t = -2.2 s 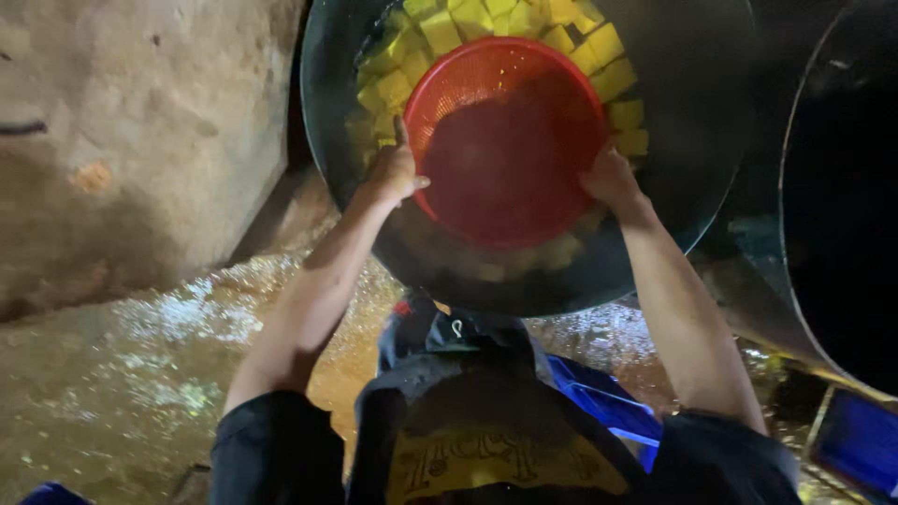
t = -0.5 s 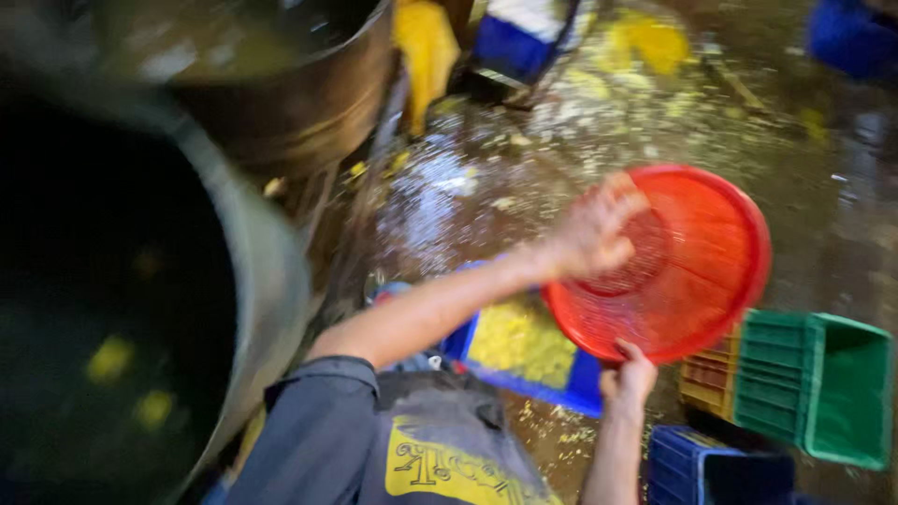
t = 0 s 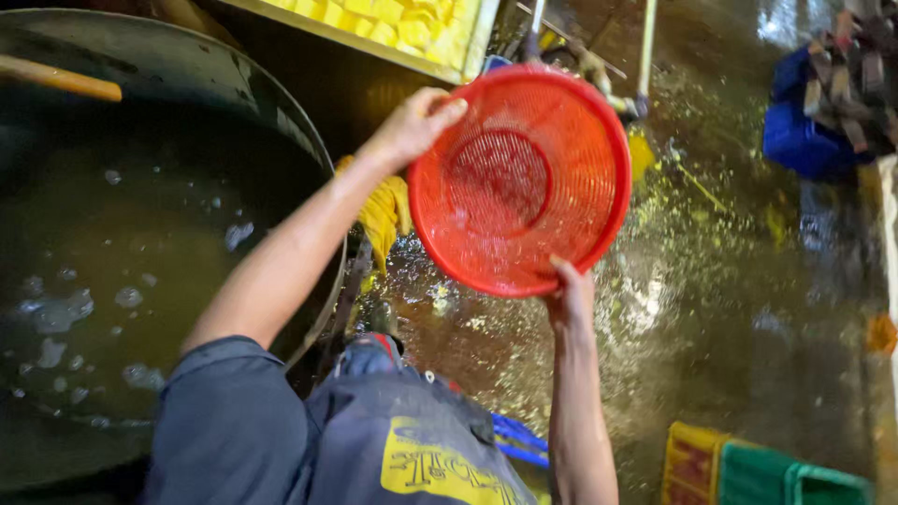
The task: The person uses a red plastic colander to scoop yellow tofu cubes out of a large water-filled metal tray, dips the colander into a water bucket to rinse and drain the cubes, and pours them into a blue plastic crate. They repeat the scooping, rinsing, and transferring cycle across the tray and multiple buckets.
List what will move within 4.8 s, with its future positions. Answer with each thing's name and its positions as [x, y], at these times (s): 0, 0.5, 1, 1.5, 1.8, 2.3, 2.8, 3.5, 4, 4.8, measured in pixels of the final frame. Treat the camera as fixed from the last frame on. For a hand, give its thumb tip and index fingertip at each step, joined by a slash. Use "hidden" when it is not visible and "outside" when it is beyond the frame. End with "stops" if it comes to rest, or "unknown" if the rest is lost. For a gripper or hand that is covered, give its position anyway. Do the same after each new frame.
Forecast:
red plastic colander: [519, 180] outside outside outside outside outside outside outside outside outside
left hand: [469, 103]/[459, 96] outside outside [228, 52]/outside [215, 99]/[120, 81] [233, 83]/[158, 55] [234, 98]/[170, 74] [208, 134]/[161, 112] [195, 126]/[156, 107] [202, 144]/[172, 133]
right hand: [556, 261]/[560, 250] outside outside outside outside outside outside outside outside outside

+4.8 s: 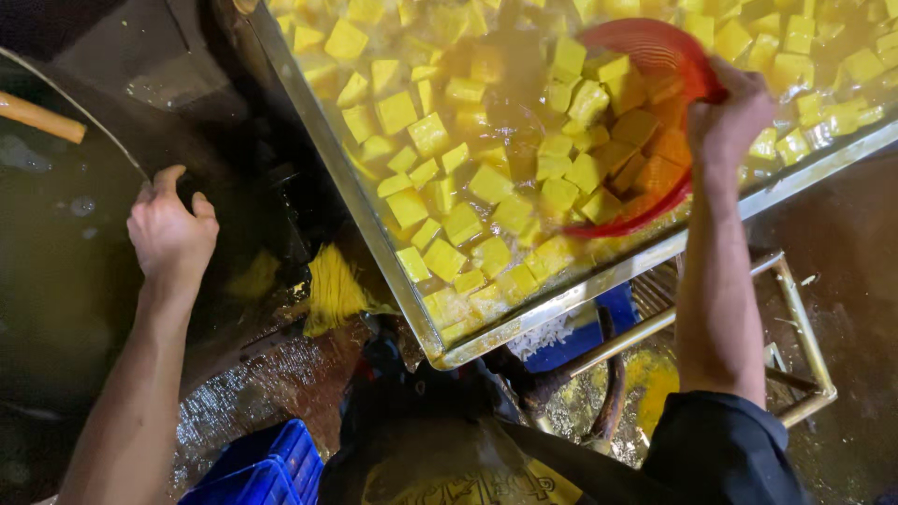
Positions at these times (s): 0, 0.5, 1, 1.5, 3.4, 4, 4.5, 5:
red plastic colander: [638, 126] [613, 138] [602, 131] [567, 115] outside outside outside outside
batch of yellow tofu cubes: hidden hidden hidden [554, 119] outside outside outside outside
left hand: [198, 196]/[179, 170] [193, 197]/[180, 176] [189, 191]/[176, 173] [427, 170]/[393, 130] outside outside outside outside
right hand: [720, 94]/[720, 51] [651, 110]/[669, 79] [650, 135]/[674, 102] [641, 142]/[674, 113] outside outside outside outside

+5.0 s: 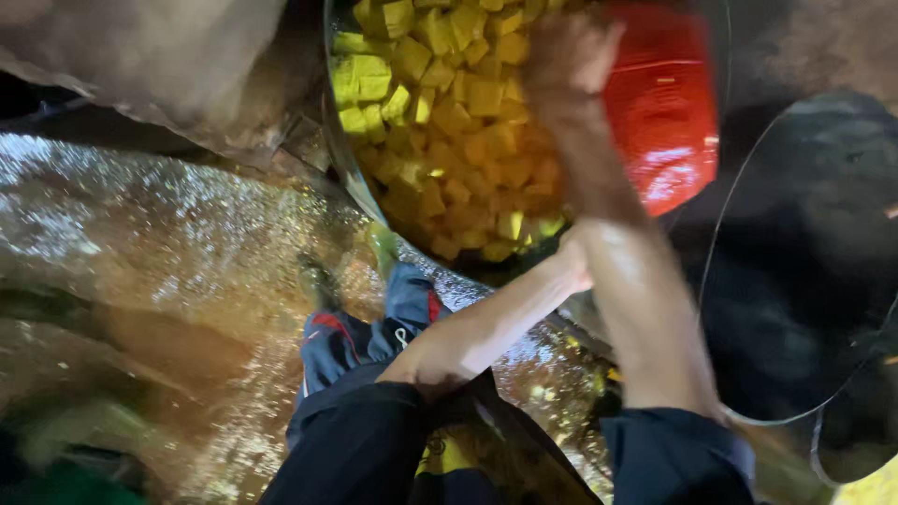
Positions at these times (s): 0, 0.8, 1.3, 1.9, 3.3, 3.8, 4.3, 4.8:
red plastic colander: [648, 105] [520, 135] [512, 137] [694, 272] outside outside outside [865, 478]
left hand: [604, 211]/[613, 214] [445, 141]/[432, 37] [449, 137]/[444, 47] [526, 273]/[523, 270] outside [837, 429]/[885, 410] [797, 394]/[836, 372] [802, 404]/[842, 383]
right hand: [558, 21]/[575, 21] [579, 173]/[614, 153] [560, 165]/[567, 142] [668, 355]/[701, 359] outside outside [880, 492]/outside [834, 487]/[878, 483]

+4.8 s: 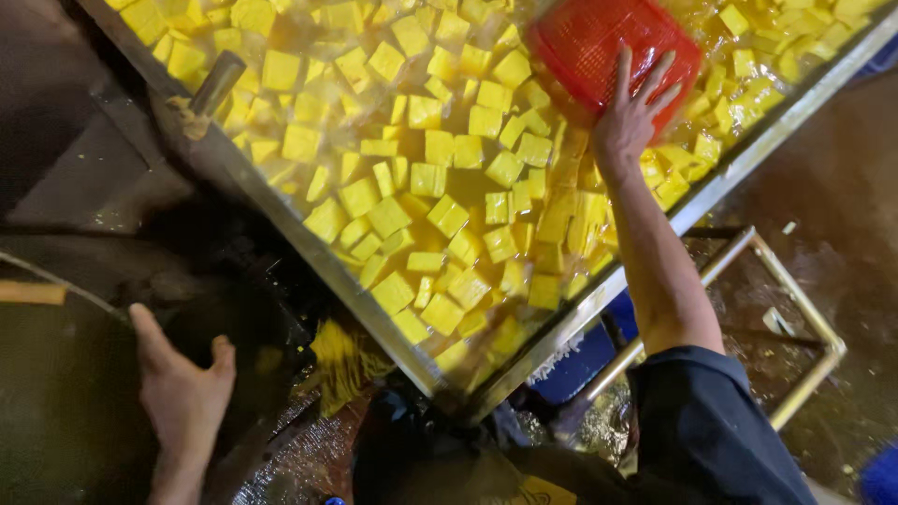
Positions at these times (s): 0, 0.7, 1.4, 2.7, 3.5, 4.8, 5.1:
red plastic colander: [617, 59] [590, 147] [555, 150] [574, 145] [536, 154] [516, 183] [287, 343]
batch of yellow tofu cubes: hidden hidden hidden hidden hidden [483, 202] [202, 435]
left hand: [220, 339]/[126, 307] [254, 335]/[182, 296] [213, 345]/[148, 313] [203, 344]/[149, 313] [197, 342]/[146, 314] [446, 272]/[433, 252] [270, 406]/[254, 359]
right hand: [621, 119]/[628, 42] [594, 145]/[621, 126] [585, 110]/[600, 92] [625, 102]/[615, 68] [569, 139]/[578, 104] [638, 174]/[633, 128] unknown

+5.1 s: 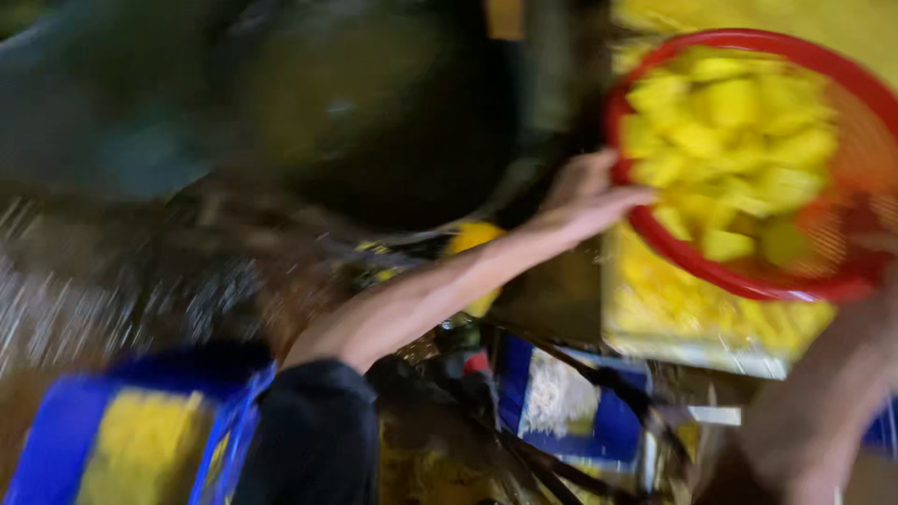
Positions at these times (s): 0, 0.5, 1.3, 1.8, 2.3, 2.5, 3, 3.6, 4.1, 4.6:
red plastic colander: [758, 166] outside outside outside outside outside outside outside outside outside
batch of yellow tofu cubes: [730, 154] outside outside outside outside hidden hidden hidden hidden hidden
left hand: [651, 196]/[638, 171] outside outside outside outside outside outside outside outside outside

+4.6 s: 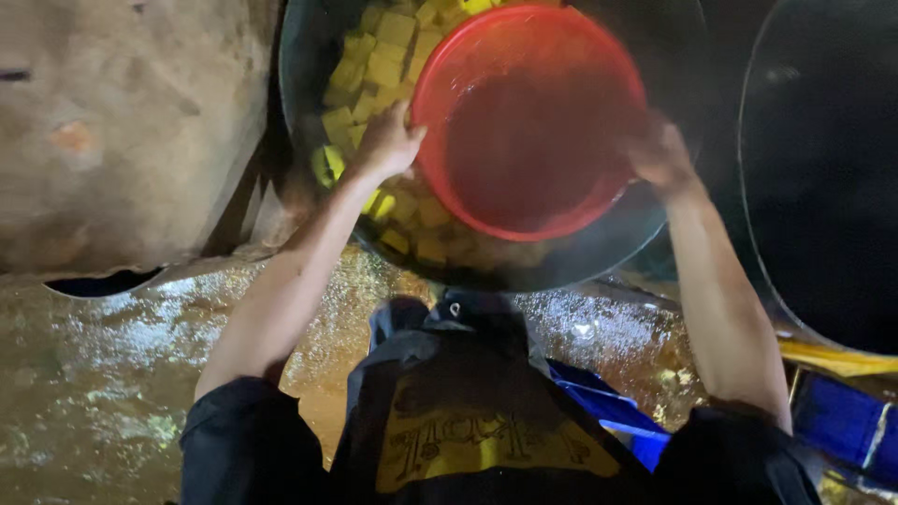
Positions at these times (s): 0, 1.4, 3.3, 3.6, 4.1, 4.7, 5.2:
red plastic colander: [530, 122] outside hidden outside outside outside outside
left hand: [437, 114]/[425, 84] outside outside outside outside outside outside
right hand: [605, 140]/[604, 122] outside unknown

